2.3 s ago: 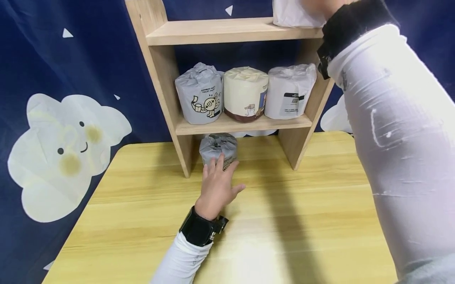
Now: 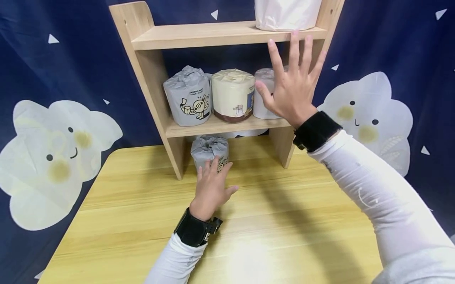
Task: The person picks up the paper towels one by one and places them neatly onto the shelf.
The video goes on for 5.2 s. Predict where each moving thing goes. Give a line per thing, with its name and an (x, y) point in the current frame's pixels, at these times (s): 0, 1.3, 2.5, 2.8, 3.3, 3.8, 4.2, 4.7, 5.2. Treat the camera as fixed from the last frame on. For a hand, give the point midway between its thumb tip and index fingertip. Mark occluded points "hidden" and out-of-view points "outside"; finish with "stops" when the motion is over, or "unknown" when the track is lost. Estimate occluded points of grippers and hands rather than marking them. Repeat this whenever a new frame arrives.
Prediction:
gray wrapped paper roll with cartoon print: (210, 154) (210, 154) (210, 154) (210, 154) (210, 154) (210, 152) (212, 153) (216, 161) (221, 170)
right hand: (264, 59) (253, 138) (255, 154) stops

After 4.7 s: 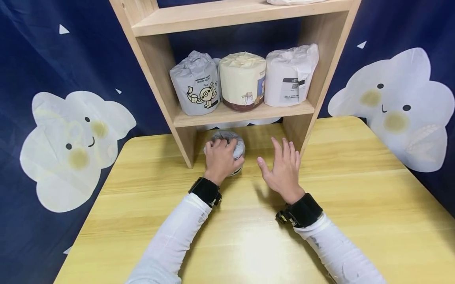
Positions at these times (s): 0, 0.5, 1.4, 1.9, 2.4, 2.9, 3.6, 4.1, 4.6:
gray wrapped paper roll with cartoon print: (225, 152) (229, 162) (233, 176) (233, 177) (233, 179) (237, 181) (230, 170) (227, 166) (223, 154)
left hand: (239, 148) (243, 160) (249, 176) (250, 177) (246, 177) (249, 178) (242, 167) (239, 163) (236, 152)

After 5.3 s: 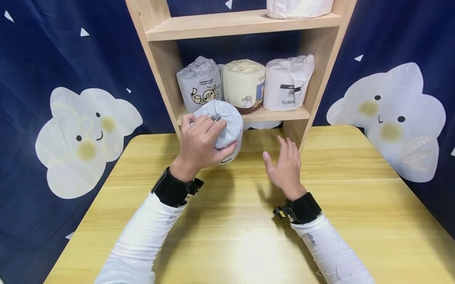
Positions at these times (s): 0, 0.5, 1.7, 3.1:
gray wrapped paper roll with cartoon print: (216, 133) (216, 119) (211, 79) (223, 23)
left hand: (229, 133) (228, 118) (222, 71) outside

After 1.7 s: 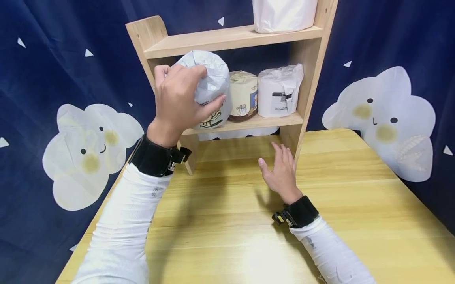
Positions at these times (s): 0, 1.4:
gray wrapped paper roll with cartoon print: (203, 90) (210, 41)
left hand: (212, 83) (220, 16)

